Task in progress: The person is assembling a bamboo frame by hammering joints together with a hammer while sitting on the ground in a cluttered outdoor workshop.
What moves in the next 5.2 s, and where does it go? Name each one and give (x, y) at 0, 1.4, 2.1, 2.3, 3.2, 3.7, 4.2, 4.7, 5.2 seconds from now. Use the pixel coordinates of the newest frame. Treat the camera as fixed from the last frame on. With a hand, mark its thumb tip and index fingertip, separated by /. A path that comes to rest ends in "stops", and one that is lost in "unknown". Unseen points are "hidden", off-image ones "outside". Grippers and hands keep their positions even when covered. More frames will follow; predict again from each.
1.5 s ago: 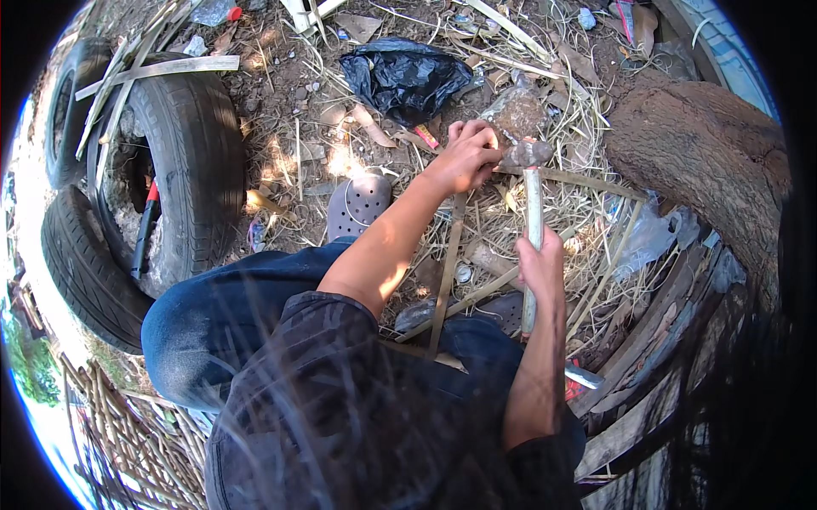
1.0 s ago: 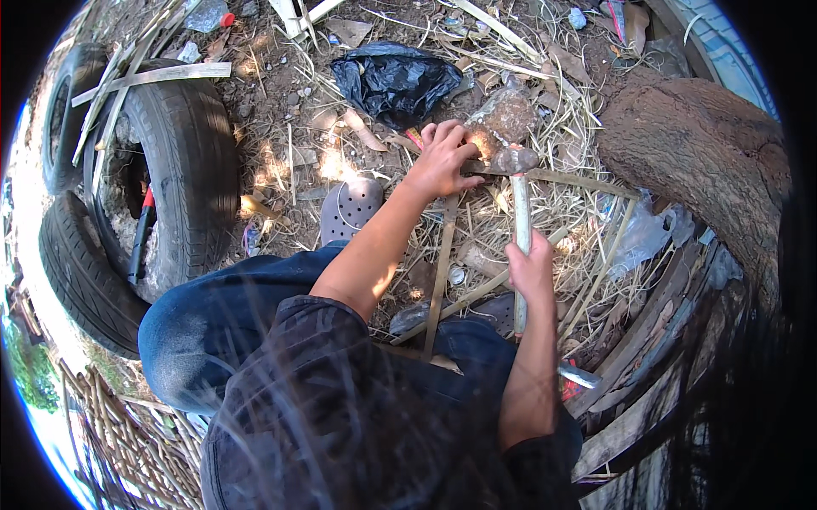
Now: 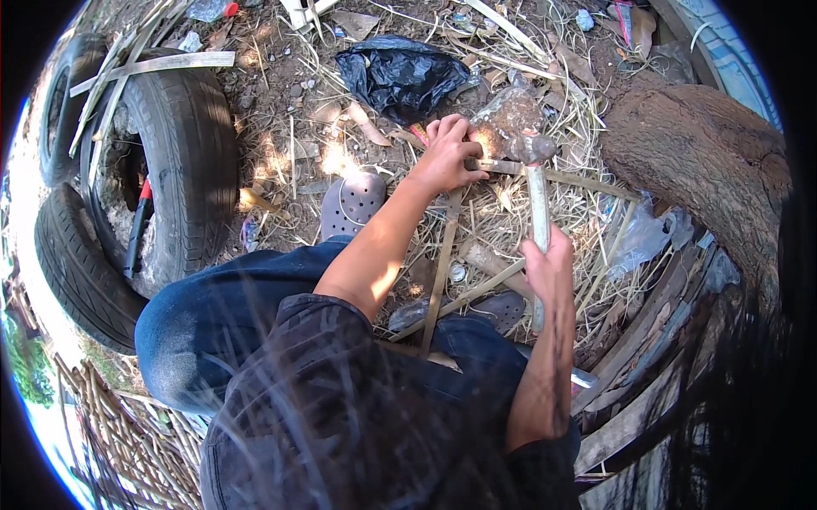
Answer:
hammer with pale handle: (539, 207) (520, 212) (519, 209) (524, 210) (520, 215) (531, 211) (524, 212) stops
right hand: (527, 241)/(526, 233) (507, 232)/(511, 235) (510, 230)/(515, 230) (511, 231)/(516, 232) (508, 230)/(512, 230) (518, 228)/(522, 228) stops

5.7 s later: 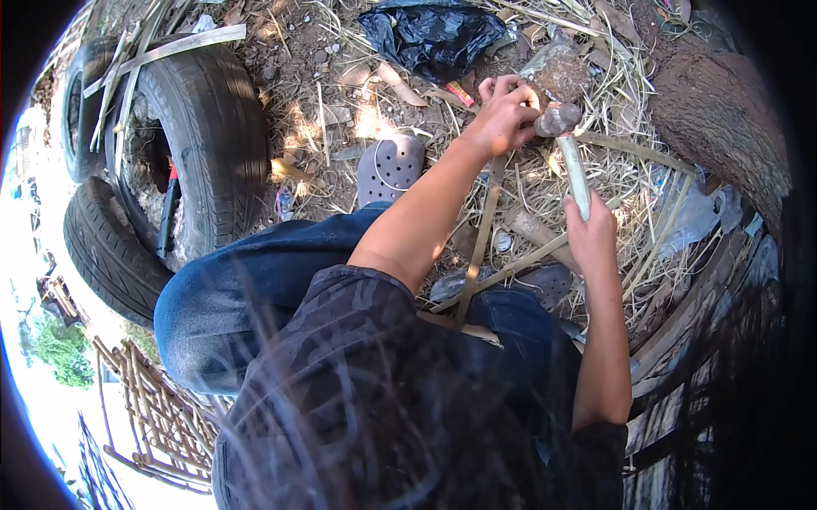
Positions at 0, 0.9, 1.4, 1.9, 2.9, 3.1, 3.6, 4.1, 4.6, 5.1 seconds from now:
hammer with pale handle: (576, 172) (581, 171) (577, 172) (568, 174) (574, 167) (573, 165) (576, 175) (599, 178) (591, 166) (585, 166)
rectangular bamboo frame: (594, 138) (598, 137) (596, 136) (589, 136) (591, 136) (589, 135) (595, 138) (572, 124) (610, 133) (610, 136)
left hand: (532, 136)/(533, 122) (536, 134)/(529, 122) (534, 132)/(533, 117) (533, 133)/(536, 118) (537, 134)/(532, 119) (535, 136)/(527, 123) (532, 132)/(529, 121) (520, 127)/(497, 99) (510, 111)/(507, 139) (530, 129)/(515, 143)

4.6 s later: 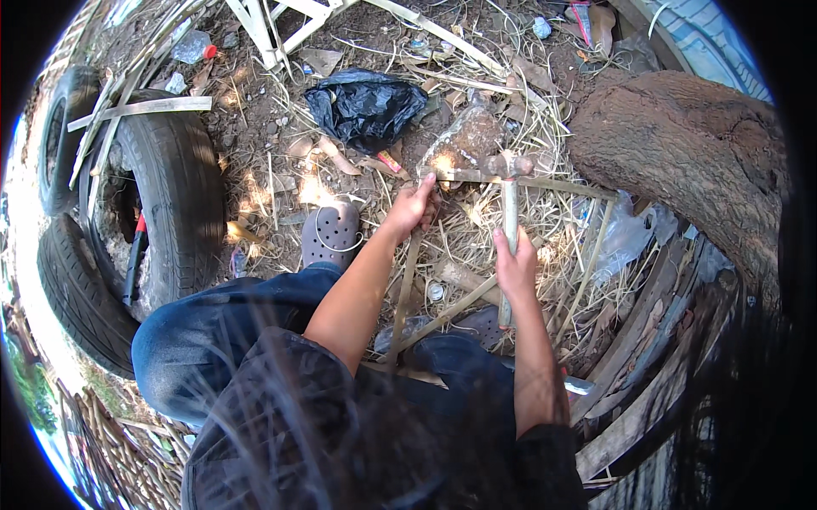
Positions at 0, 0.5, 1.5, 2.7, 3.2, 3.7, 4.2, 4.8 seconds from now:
hammer with pale handle: (511, 214) (502, 215) (515, 203) (497, 191) (502, 205) (505, 195) (494, 193) (503, 198)
rectangular bamboo frame: (530, 181) (529, 184) (538, 184) (522, 185) (527, 187) (496, 182) (526, 189) (491, 182)
left hand: (437, 174)/(437, 199) (454, 188)/(442, 202) (448, 175)/(434, 203) (450, 175)/(440, 200) (452, 177)/(441, 199) stops
right hand: (498, 232)/(499, 237) (484, 232)/(491, 237) (497, 225)/(505, 228) (487, 216)/(501, 217) (489, 227)/(499, 229) (492, 220)/(504, 219) (489, 217)/(504, 214) (489, 224)/(505, 218)

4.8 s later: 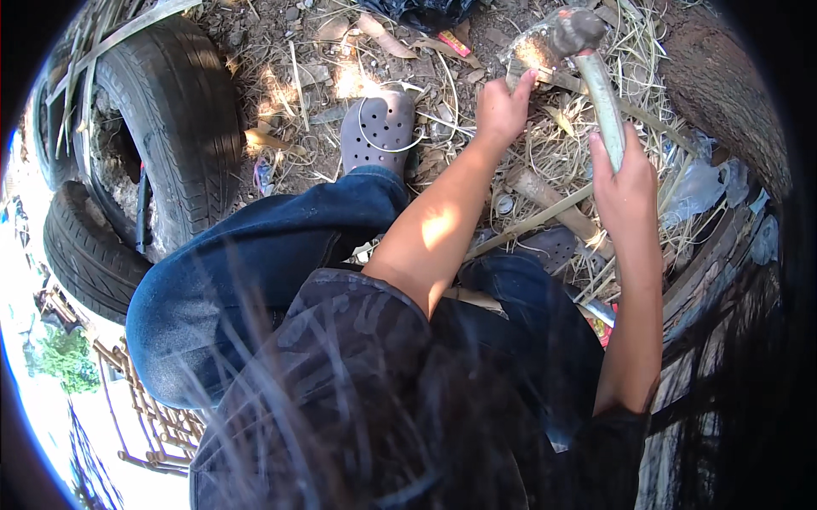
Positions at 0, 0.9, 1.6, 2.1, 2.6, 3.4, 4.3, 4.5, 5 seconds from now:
hammer with pale handle: (606, 108) (596, 102) (582, 103) (639, 121) (618, 148) (615, 132) (637, 128) (599, 130) (619, 135)
rectangular bamboo frame: (577, 85) (566, 84) (604, 97) (602, 99) (592, 94) (581, 88) (595, 96) (608, 108) (590, 97)
left hand: (534, 75)/(517, 99) (528, 77)/(519, 92) (529, 81)/(516, 87) (532, 79)/(512, 81) (517, 79)/(512, 95) (518, 76)/(510, 97) (517, 78)/(510, 95) (525, 82)/(516, 95) (521, 75)/(514, 93)
right hand: (591, 137)/(604, 133) (598, 130)/(613, 129) (597, 130)/(613, 115) (636, 145)/(651, 139) (605, 163)/(594, 173) (609, 150)/(603, 158) (621, 137)/(610, 145) (598, 143)/(598, 152) (612, 150)/(606, 156)

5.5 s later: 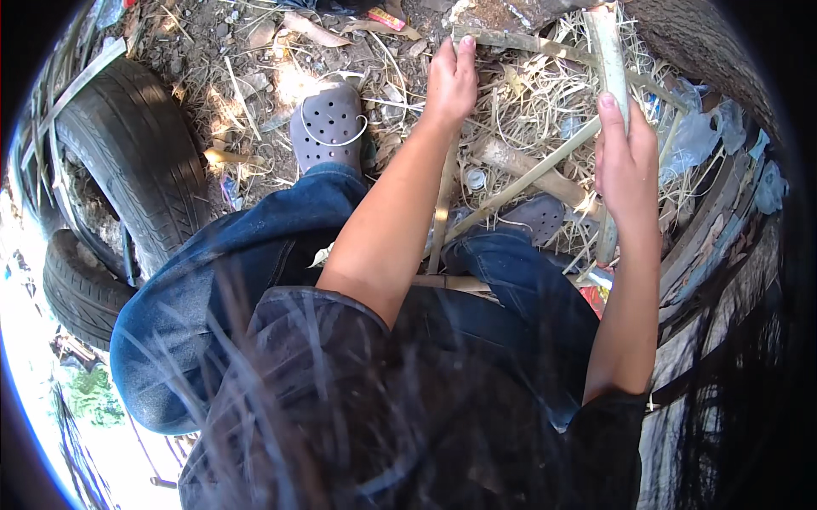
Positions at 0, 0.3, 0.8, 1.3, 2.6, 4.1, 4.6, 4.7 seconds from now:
hammer with pale handle: (613, 76) (613, 68) (580, 76) (693, 252) (685, 193) (642, 215) stops
rectangular bamboo frame: (562, 51) (564, 52) (538, 44) (628, 92) (630, 84) (529, 18) (594, 30) (575, 17)
single bamboo strip: (523, 181) (523, 181) (523, 181) (523, 181) (523, 181) (511, 193) (473, 177) (451, 164)
left hand: (469, 38)/(470, 56) (471, 37)/(470, 57) (473, 36)/(474, 57) (548, 91)/(543, 98) (397, 101)/(409, 121) (318, 3)/(335, 21) outside/(420, 5) outside/(446, 5)
right hand: (599, 92)/(590, 101) (599, 81)/(596, 89) (569, 96)/(575, 103) (685, 280)/(675, 269) (684, 212)/(676, 215) (536, 136)/(550, 131) (477, 100)/(487, 67) (498, 90)/(492, 54)

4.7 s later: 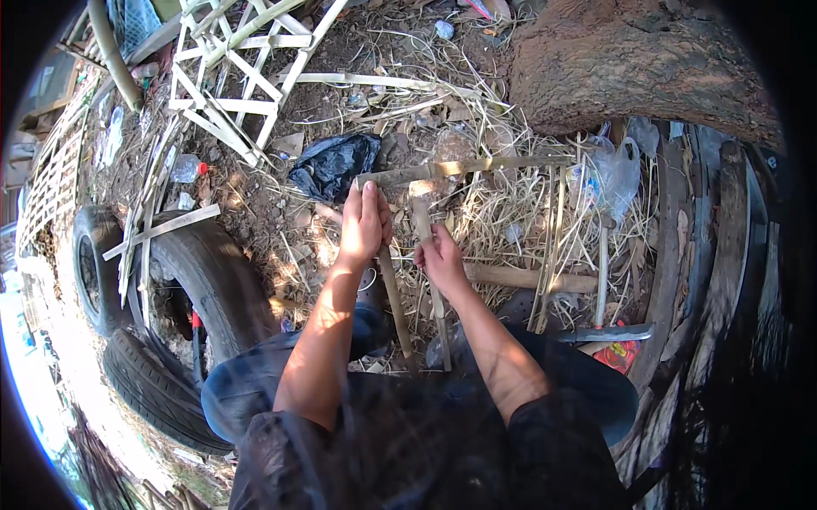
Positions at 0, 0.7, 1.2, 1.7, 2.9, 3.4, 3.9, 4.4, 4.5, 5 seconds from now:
rectangular bamboo frame: (462, 166) (497, 172) (499, 170) (502, 172) (501, 177) (503, 178) (515, 183) stops
single bamboo strip: (434, 287) (446, 281) (454, 279) (446, 280) (444, 277) (446, 277) stops
left hand: (387, 175)/(396, 192) (408, 186)/(414, 209) (413, 185)/(418, 201) (411, 188)/(418, 204) (412, 197)/(417, 212) (415, 198)/(416, 207) (431, 205)/(422, 203) (430, 205)/(425, 218) stops
right hand: (454, 228)/(446, 205) (435, 215)/(435, 222) (440, 224)/(443, 230) (438, 224)/(441, 226) (438, 213)/(450, 211) (446, 220)/(463, 213) (456, 226)/(479, 206) stops

